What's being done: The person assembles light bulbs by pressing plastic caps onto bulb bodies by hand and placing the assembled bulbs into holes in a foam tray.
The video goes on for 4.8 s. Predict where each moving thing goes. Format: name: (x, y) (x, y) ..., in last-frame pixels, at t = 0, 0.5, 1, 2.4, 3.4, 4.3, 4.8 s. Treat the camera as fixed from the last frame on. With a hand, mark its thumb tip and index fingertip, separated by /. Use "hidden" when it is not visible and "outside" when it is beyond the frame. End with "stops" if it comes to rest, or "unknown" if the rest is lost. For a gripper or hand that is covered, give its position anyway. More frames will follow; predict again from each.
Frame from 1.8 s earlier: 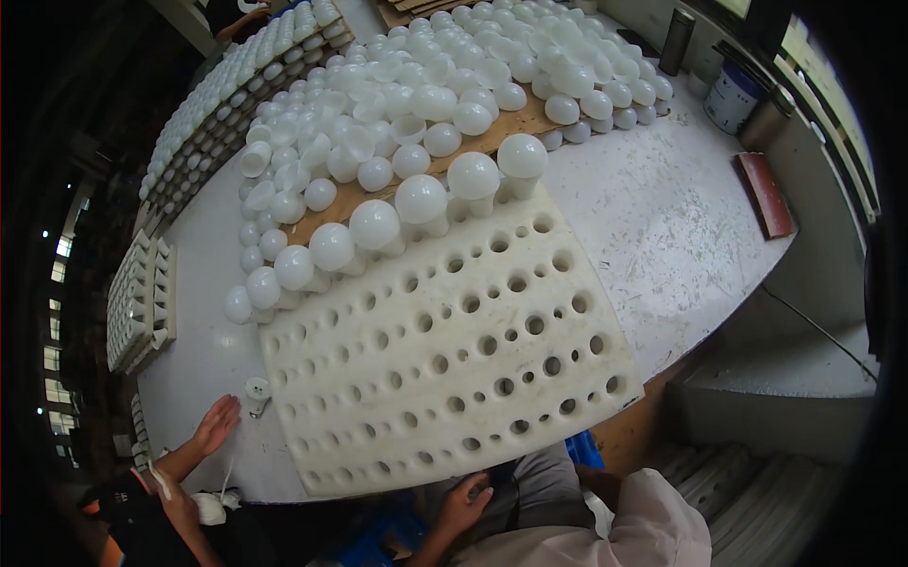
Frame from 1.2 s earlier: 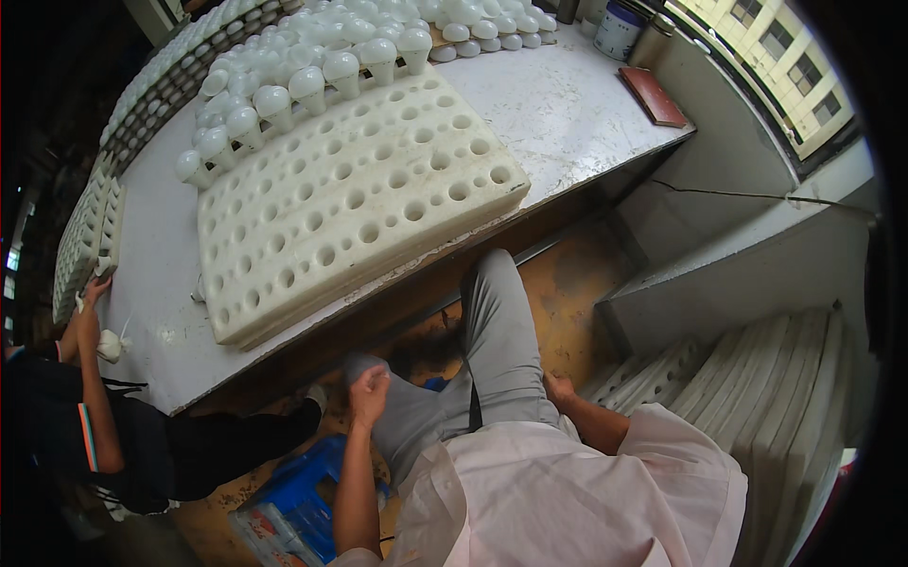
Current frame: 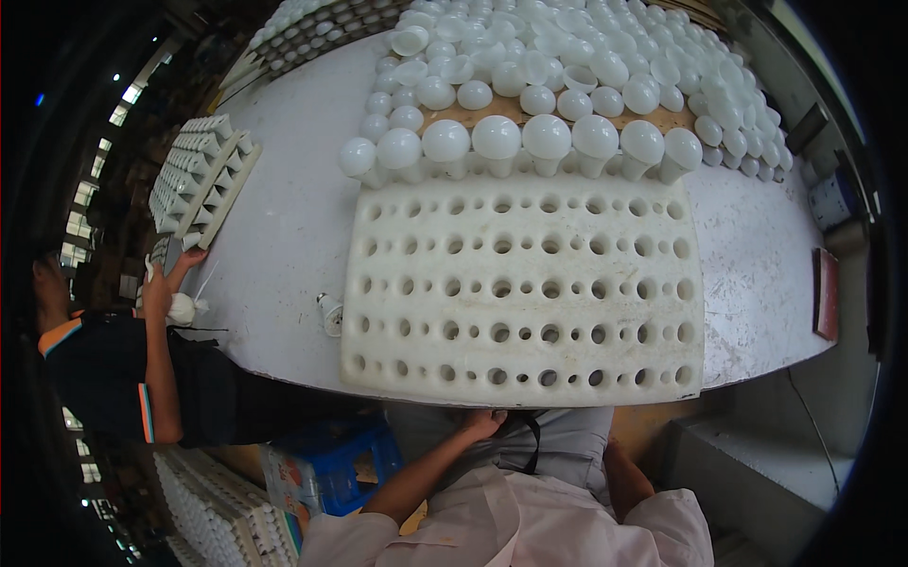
white LED bulb body: (331, 316) (331, 316) (344, 239) (529, 392) (500, 407) (503, 431) (493, 374)
white plastic dome cap: hidden hidden hidden (611, 359) (546, 396) (543, 414) (528, 337)
left hand: (505, 415)/(501, 408) (328, 371)/(328, 357) (356, 253)/(337, 228) (542, 414)/(553, 367) (522, 424)/(526, 385) (529, 434)/(521, 395) (521, 367)/(496, 317)
right hand: (588, 430)/(578, 429) (648, 431)/(642, 412) (755, 287)/(758, 268) (598, 400)/(603, 305) (536, 428)/(521, 364) (527, 427)/(520, 398) (520, 390)/(528, 302)

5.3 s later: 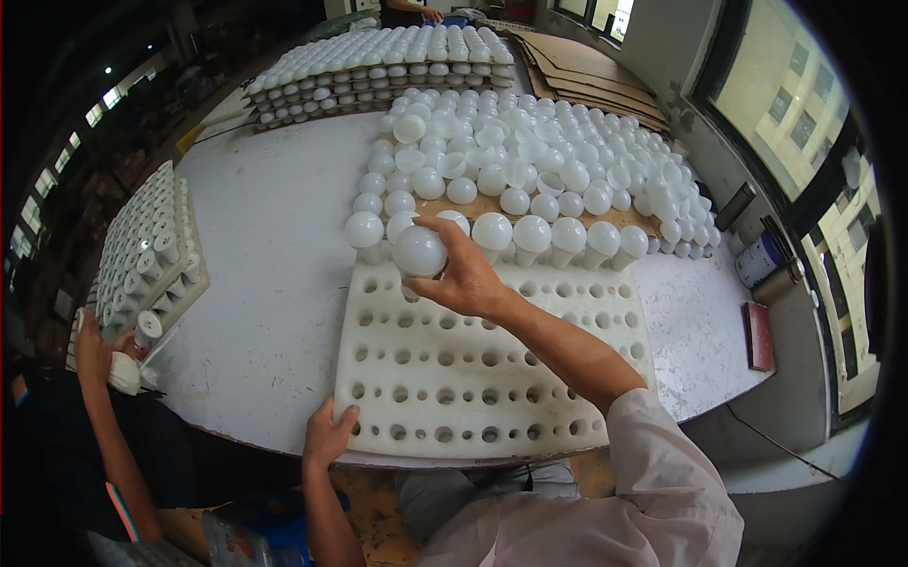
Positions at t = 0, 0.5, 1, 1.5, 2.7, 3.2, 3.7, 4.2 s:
white plastic dome cap: (418, 251) (373, 277) stops
white LED bulb body: (148, 329) (148, 329) (148, 329) (305, 325) (415, 426) (459, 427) (506, 424) (468, 290)
white plastic dome cap: hidden hidden hidden (548, 337) (495, 401) (490, 420) (500, 419) (493, 308)
left hand: (350, 408)/(337, 392) (389, 444)/(378, 419) (310, 395)/(289, 355) (305, 354)/(288, 331) (475, 447)/(465, 415) (480, 450)/(467, 423) (492, 439)/(479, 424) (438, 387)/(440, 381)
right hand: (417, 286)/(421, 224) (401, 248)/(392, 214) (466, 176)/(459, 163) (555, 364)/(533, 323) (500, 435)/(464, 383) (497, 447)/(456, 398) (484, 442)/(468, 401) (474, 347)/(473, 301)

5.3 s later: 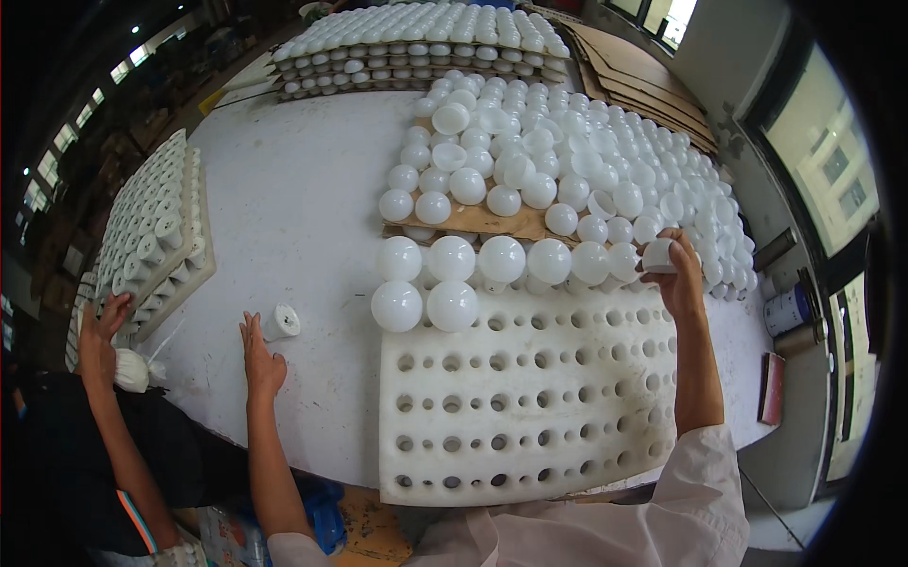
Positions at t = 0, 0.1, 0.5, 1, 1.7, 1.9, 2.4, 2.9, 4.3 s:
white LED bulb body: (281, 323) (278, 315) (272, 341) (503, 458) (498, 475) (496, 476) (495, 487) (502, 491) hidden
white plastic dome cap: (660, 257) (676, 303) (642, 382) (569, 442) (534, 481) (532, 484) (527, 495) (534, 506) (500, 305)
left hand: (270, 355)/(253, 319) (275, 339)/(260, 309) (291, 347)/(278, 329) (509, 491)/(512, 453) (510, 504)/(503, 475) (513, 502)/(502, 479) (517, 487)/(514, 471) (522, 506)/(509, 482) (300, 356)/(293, 311)
right hand: (668, 243)/(654, 228) (692, 295)/(673, 277) (648, 391)/(648, 353) (554, 480)/(553, 406) (525, 505)/(509, 451) (520, 504)/(506, 454) (512, 502)/(501, 467) (516, 509)/(507, 484) (544, 330)/(549, 287)

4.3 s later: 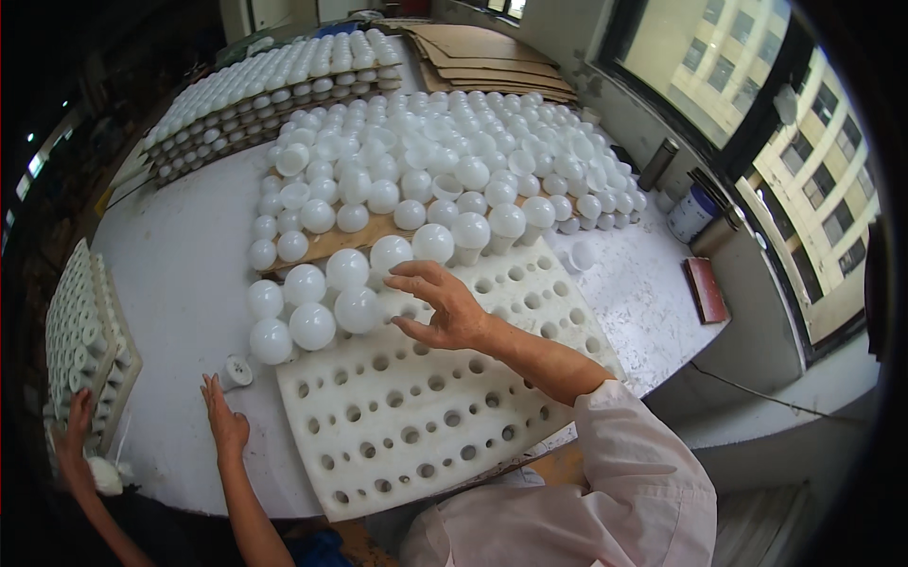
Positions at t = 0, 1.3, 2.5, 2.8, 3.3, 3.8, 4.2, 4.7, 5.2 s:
white LED bulb body: (234, 374) (441, 423) (444, 445) (446, 448) (445, 467) (448, 473) (440, 463) (446, 478) (437, 462)
white plastic dome cap: (579, 257) (516, 372) (495, 420) (489, 427) (474, 461) (481, 467) (468, 457) (474, 473) (461, 455)
left hand: (231, 416)/(212, 376) (454, 450)/(449, 419) (458, 472)/(450, 440) (465, 474)/(449, 444) (466, 490)/(447, 464) (470, 484)/(457, 471) (470, 476)/(440, 450) (473, 486)/(449, 467) (456, 466)/(452, 464)
right hand: (409, 320)/(395, 279) (515, 408)/(500, 344) (506, 454)/(465, 395) (498, 461)/(460, 403) (476, 492)/(442, 438) (469, 482)/(452, 467) (463, 481)/(441, 460) (466, 490)/(443, 473) (460, 478)/(443, 455)

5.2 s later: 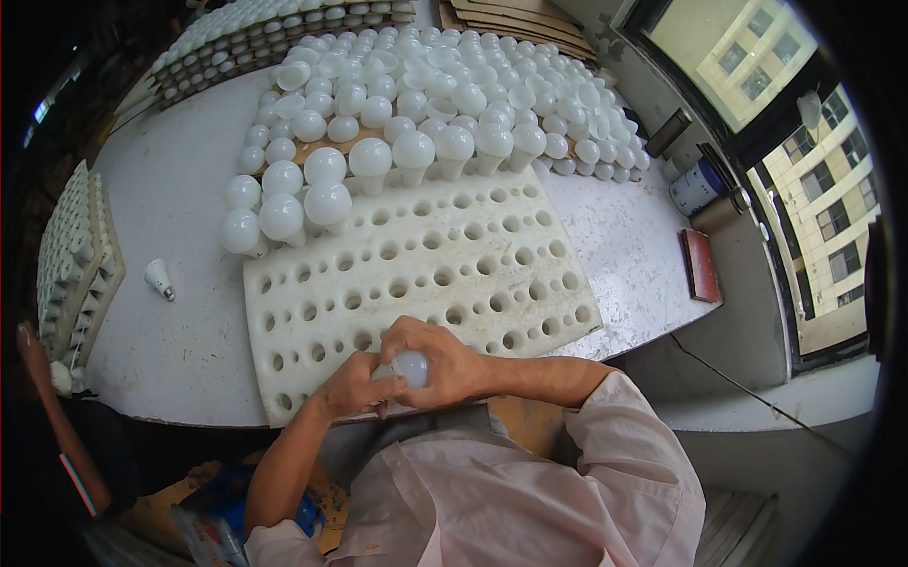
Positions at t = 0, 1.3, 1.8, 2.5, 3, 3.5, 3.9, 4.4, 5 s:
white LED bulb body: (386, 373) (372, 353) hidden hidden hidden hidden hidden hidden hidden
white plastic dome cap: (411, 369) (389, 317) (388, 192) (376, 193) stops
white LED bulb body: (159, 278) (159, 278) (159, 278) (177, 232) (427, 228) (443, 336) (436, 352) (429, 365) (452, 197)
white plastic dome cap: hidden hidden hidden (556, 157) (564, 223) (491, 328) (468, 356) (457, 371) (473, 192)
left hand: (404, 379)/(405, 382) (360, 308)/(403, 326) (169, 306)/(160, 329) (166, 305)/(160, 301) (365, 346)/(360, 307) (450, 378)/(442, 347) (442, 391)/(431, 360) (445, 391)/(431, 366) (342, 332)/(335, 316)
right hand: (408, 394)/(391, 363) (389, 358)/(381, 282) (393, 224)/(386, 167) (545, 169)/(559, 135) (565, 238)/(554, 195) (483, 366)/(467, 299) (466, 388)/(441, 322) (441, 388)/(426, 339) (456, 221)/(460, 169)

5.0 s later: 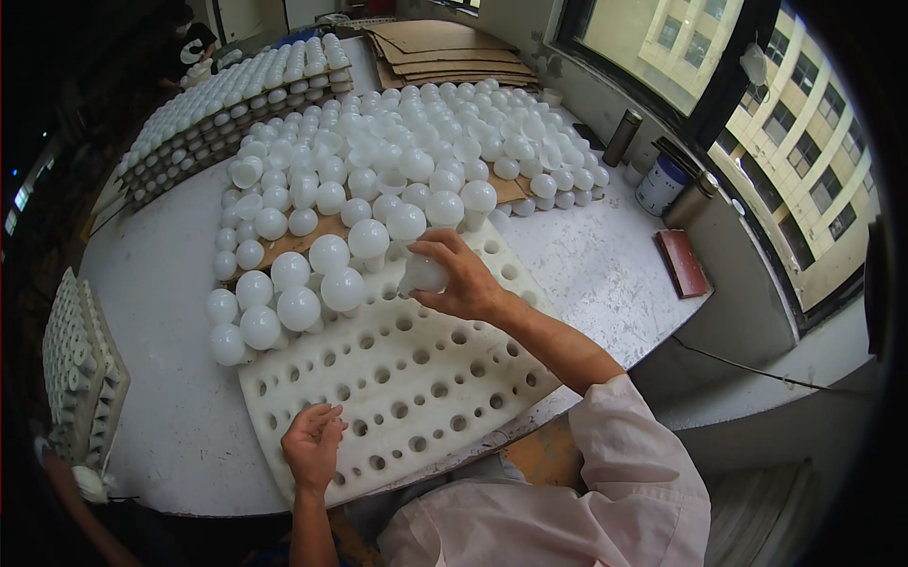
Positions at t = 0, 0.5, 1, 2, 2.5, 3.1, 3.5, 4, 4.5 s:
white plastic dome cap: (427, 271) (381, 273) stops
white LED bulb body: hidden (174, 433) (174, 433) (386, 420) (398, 428) (402, 450) (409, 456) hidden hidden
white plastic dome cap: hidden hidden (569, 228) (454, 374) (449, 396) (443, 437) (444, 442) (434, 256) (426, 278)
left hand: (338, 422)/(329, 408) (262, 454)/(260, 451) (210, 442)/(184, 416) (408, 451)/(402, 417) (420, 458)/(412, 424) (430, 472)/(411, 443) (434, 471)/(420, 447) (307, 418)/(297, 402) (264, 441)/(258, 433)
right hand: (418, 301)/(409, 252) (498, 234)/(493, 223) (550, 237)/(560, 212) (447, 416)/(414, 352) (448, 441)/(408, 383) (432, 471)/(393, 427) (430, 467)/(408, 445) (422, 278)/(419, 235) (470, 172)/(467, 159)

